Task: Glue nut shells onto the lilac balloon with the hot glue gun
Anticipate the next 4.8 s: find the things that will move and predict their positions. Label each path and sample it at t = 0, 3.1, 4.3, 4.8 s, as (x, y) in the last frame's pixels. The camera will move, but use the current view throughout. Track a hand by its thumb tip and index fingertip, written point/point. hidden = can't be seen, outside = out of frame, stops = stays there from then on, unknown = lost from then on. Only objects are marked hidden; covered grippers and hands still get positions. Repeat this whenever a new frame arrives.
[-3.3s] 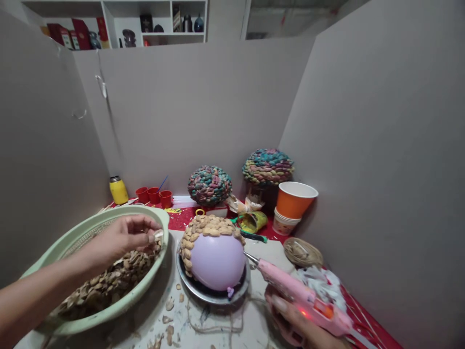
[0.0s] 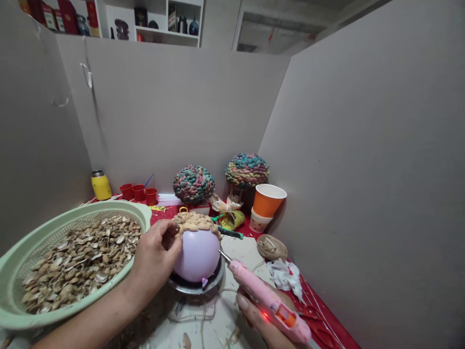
pink hot glue gun: (267, 301) (278, 307) (258, 317) (259, 321)
nut shell: (178, 231) (223, 300) (232, 332) (231, 328)
left hand: (177, 236)/(179, 233) (224, 296)/(222, 293) (232, 326)/(230, 313) (231, 324)/(227, 307)
right hand: (240, 299)/(233, 287) (247, 305)/(247, 317) (231, 323)/(241, 332) (232, 317)/(232, 324)

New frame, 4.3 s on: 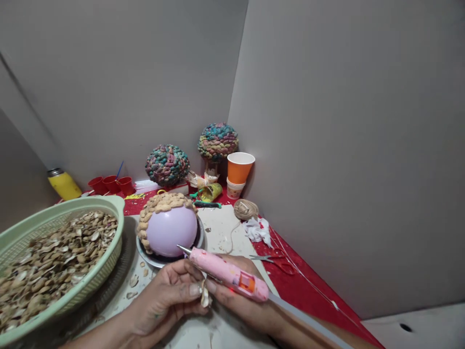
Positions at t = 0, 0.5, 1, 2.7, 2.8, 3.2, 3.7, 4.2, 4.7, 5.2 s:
pink hot glue gun: (227, 274) (229, 277) (239, 285) (235, 287) stops
nut shell: (205, 294) (202, 292) (173, 251) (178, 255) (179, 255) (178, 252) (175, 250) stops
left hand: (203, 290)/(203, 279) (201, 289)/(200, 274) (174, 253)/(165, 244) (179, 256)/(167, 244) (179, 257)/(167, 245) (175, 255)/(164, 244) (173, 253)/(163, 241) stops
right hand: (203, 287)/(214, 291) (206, 281)/(208, 286) (219, 307)/(225, 295) (213, 295)/(232, 292) (212, 293)/(231, 291) stops

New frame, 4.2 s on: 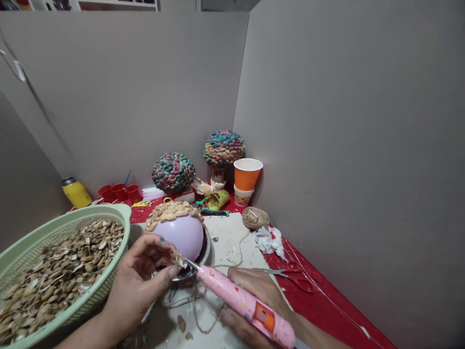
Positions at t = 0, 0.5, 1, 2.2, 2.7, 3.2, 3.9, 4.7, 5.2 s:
left hand: (177, 265)/(166, 252) (178, 266)/(167, 253) (177, 265)/(166, 251) (174, 261)/(162, 249) (173, 262)/(161, 251) (169, 259)/(159, 243) (176, 267)/(172, 248) (183, 272)/(173, 254) (181, 269)/(171, 252)

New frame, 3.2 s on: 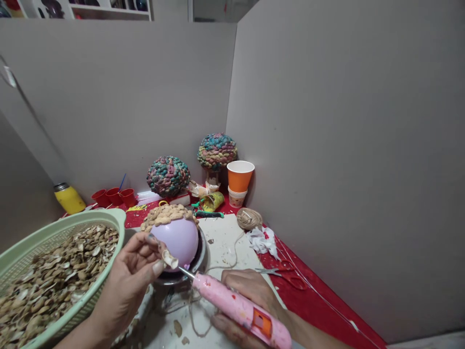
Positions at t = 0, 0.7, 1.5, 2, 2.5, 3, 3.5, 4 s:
nut shell: (169, 259) (175, 268) (174, 267) (175, 267) (175, 262) (174, 261) stops
left hand: (164, 263)/(154, 248) (171, 271)/(167, 252) (178, 275)/(168, 258) (176, 273)/(166, 256) (171, 267)/(162, 251) (170, 262)/(161, 249) stops

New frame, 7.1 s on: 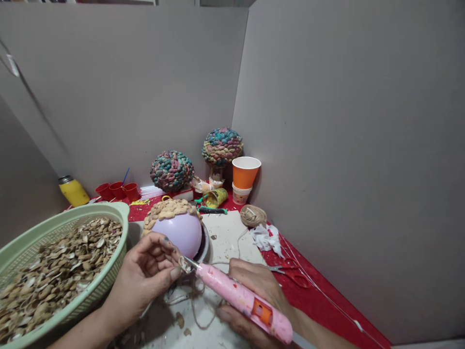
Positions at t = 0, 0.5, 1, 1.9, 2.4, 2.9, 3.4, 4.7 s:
pink hot glue gun: (242, 301) (242, 301) (250, 291) (238, 266) (223, 261) stops
nut shell: (184, 264) (181, 261) (158, 242) (67, 227) (100, 237) (133, 239) (156, 228) (162, 225)
lilac balloon partly covered in shells: (174, 230) (174, 230) (174, 230) (174, 230) (176, 238) (176, 238) stops
left hand: (181, 268)/(169, 253) (176, 264)/(164, 249) (151, 246)/(138, 234) (66, 230)/(47, 228) (101, 242)/(93, 241) (138, 243)/(132, 237) (159, 236)/(158, 239) (154, 229)/(160, 233)
right hand: (222, 311)/(241, 312) (220, 311)/(238, 312) (225, 292)/(239, 296) (231, 244)/(229, 231) (164, 220)/(163, 198) (169, 227)/(168, 203) (172, 228)/(169, 204) (174, 229)/(171, 205)

